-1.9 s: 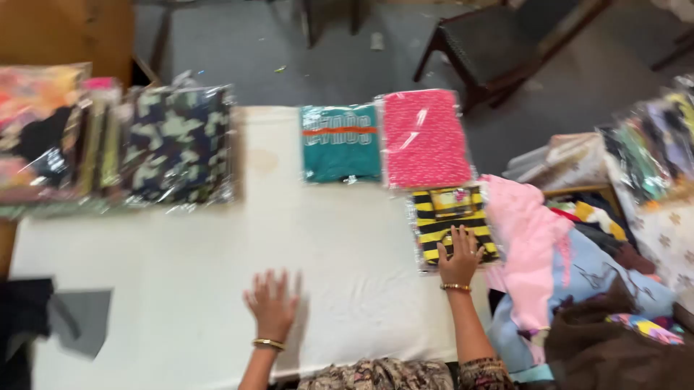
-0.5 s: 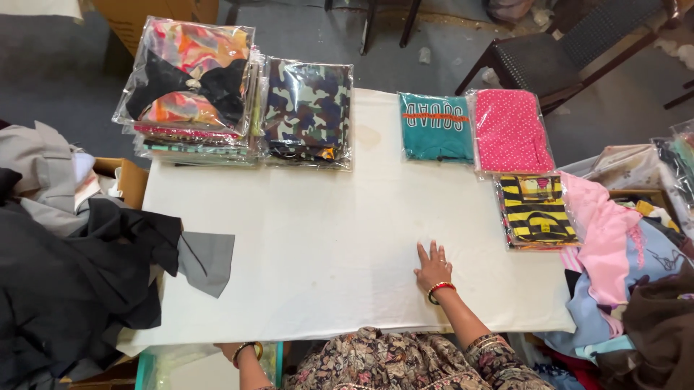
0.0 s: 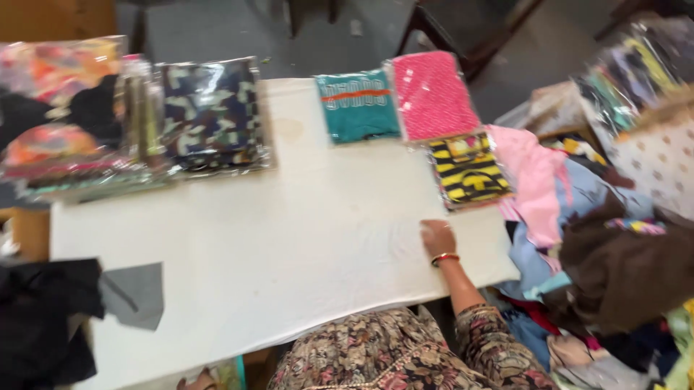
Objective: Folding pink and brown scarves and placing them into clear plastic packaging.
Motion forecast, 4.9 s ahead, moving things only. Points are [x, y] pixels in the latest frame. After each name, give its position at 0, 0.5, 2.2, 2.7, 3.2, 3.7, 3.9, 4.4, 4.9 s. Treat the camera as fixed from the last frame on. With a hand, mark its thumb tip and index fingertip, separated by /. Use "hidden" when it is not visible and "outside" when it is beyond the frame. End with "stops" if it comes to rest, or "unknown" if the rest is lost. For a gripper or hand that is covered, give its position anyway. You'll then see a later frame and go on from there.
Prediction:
pink fringed scarf: [531, 184] [531, 184] [643, 165] outside [417, 198] [351, 211] [352, 211] [355, 208] [339, 216]
dark brown scarf: [629, 271] [654, 256] [641, 252] stops
right hand: [423, 231]/[423, 222] [593, 255]/[603, 259] outside [500, 196]/[506, 171] [362, 290]/[341, 280] [385, 246]/[377, 233] [411, 233]/[406, 218] [405, 217]/[405, 210] [400, 215]/[401, 206]

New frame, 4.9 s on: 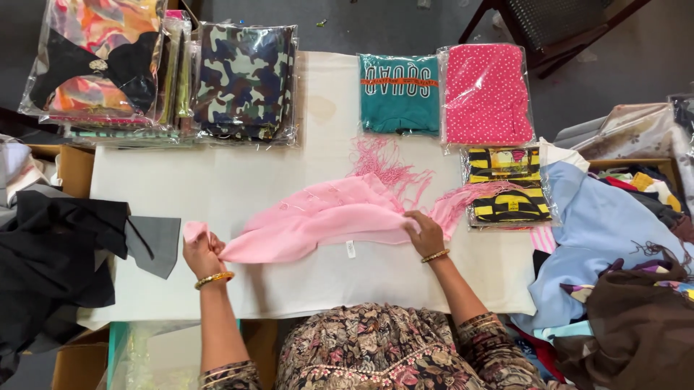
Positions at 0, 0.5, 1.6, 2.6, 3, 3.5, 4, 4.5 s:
pink fringed scarf: [336, 214] [337, 221] [368, 145] [339, 211] [335, 212] [335, 216] [332, 218] [323, 219]
left hand: [203, 228]/[207, 237] [196, 242]/[209, 228] [212, 97]/[214, 91] [192, 214]/[178, 211] [369, 267]/[372, 246] [380, 277]/[387, 263] [381, 280]/[386, 274] [384, 282]/[377, 267]
right hand: [402, 224]/[406, 214] [422, 232]/[413, 226] [515, 180]/[520, 167] [419, 275]/[410, 267] [432, 238]/[461, 230] [431, 247]/[456, 240] [443, 264]/[459, 255] [423, 230]/[439, 216]

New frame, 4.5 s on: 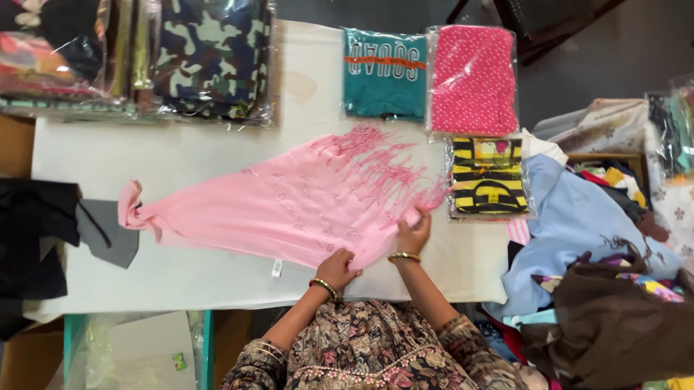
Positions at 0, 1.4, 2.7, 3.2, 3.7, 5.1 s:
pink fringed scarf: [298, 206] [288, 213] [277, 209] [282, 205] [275, 209] [292, 208]
left hand: [360, 272]/[353, 257] [308, 173]/[309, 168] [274, 238]/[274, 235] [330, 239]/[324, 227] [330, 244]/[328, 232] [309, 203]/[304, 195]
right hand: [402, 220]/[418, 206] [356, 236]/[351, 214] [328, 244]/[328, 221] [335, 209]/[327, 203] [329, 189]/[326, 190] [424, 240]/[422, 234]

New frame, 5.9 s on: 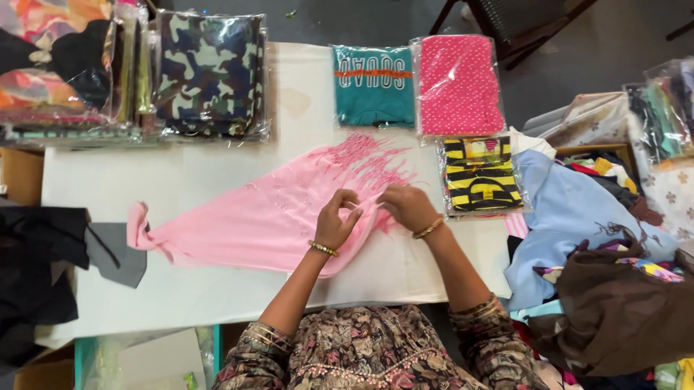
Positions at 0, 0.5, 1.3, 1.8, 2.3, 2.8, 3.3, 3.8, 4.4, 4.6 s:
pink fringed scarf: [287, 213] [290, 212] [314, 181] [230, 166] [281, 210] [291, 212] [284, 207] [287, 205] [289, 203] [292, 203]
left hand: [361, 210]/[354, 197] [324, 266]/[298, 228] [89, 193]/[92, 189] unknown
right hand: [381, 208]/[380, 206] [431, 186]/[432, 182] [508, 121]/[513, 118] [497, 121]/[503, 109] [576, 105]/[576, 92] [379, 132]/[378, 124] [325, 247]/[320, 244] [287, 241]/[277, 230] [288, 238]/[279, 232] [293, 241]/[284, 235]

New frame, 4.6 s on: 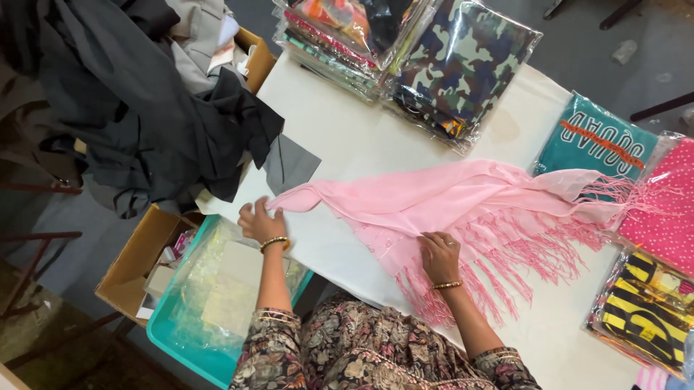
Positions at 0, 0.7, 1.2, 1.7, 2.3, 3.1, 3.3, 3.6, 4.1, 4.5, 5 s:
pink fringed scarf: [445, 214] [443, 212] [440, 220] [435, 218] [434, 211] outside [563, 211] [493, 212] [478, 215] [435, 228] [427, 233]
left hand: [280, 212]/[269, 203] [244, 193]/[245, 192] [211, 200]/[208, 203] [273, 190]/[274, 179] [318, 94]/[320, 90] outside [454, 42]/[460, 38] [370, 126]/[370, 121] [327, 157]/[332, 158] [283, 179]/[283, 174] [410, 226]/[413, 225]
right hand: [423, 248]/[419, 237] [375, 234]/[371, 223] [387, 202]/[387, 190] [416, 170]/[417, 167] [493, 209]/[492, 199] outside [551, 319]/[570, 314] [503, 320]/[509, 314] [549, 347]/[560, 329] [496, 343]/[488, 326] [474, 290]/[488, 275]

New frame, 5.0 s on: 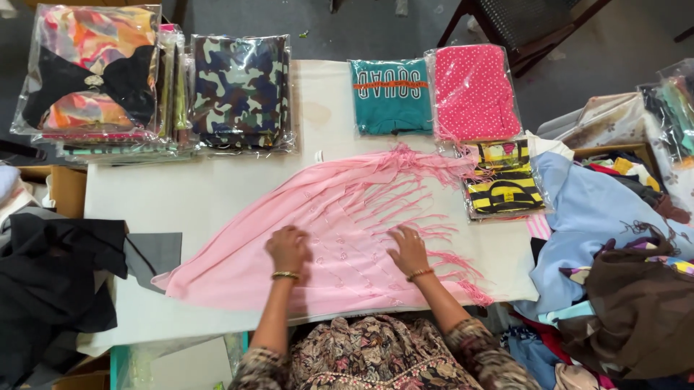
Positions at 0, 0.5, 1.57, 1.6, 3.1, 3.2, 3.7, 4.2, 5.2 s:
pink fringed scarf: [320, 236] [320, 231] [336, 221] [337, 222] [341, 219] [344, 222] [336, 235] [323, 231] [320, 245]
left hand: [303, 240]/[304, 237] [338, 196]/[342, 194] [351, 194]/[357, 184] [353, 201]/[359, 191] [330, 293]/[319, 268] [317, 290]/[308, 270] [291, 319]/[293, 311] [285, 322]/[284, 317] [280, 336]/[276, 331]
right hand: [387, 254]/[388, 235] [405, 236]/[403, 230] [431, 248]/[434, 244] [434, 253]/[437, 249] [499, 254]/[503, 251] [502, 243]/[505, 240] [484, 282]/[480, 283] [389, 204]/[384, 193] [414, 291]/[410, 289]

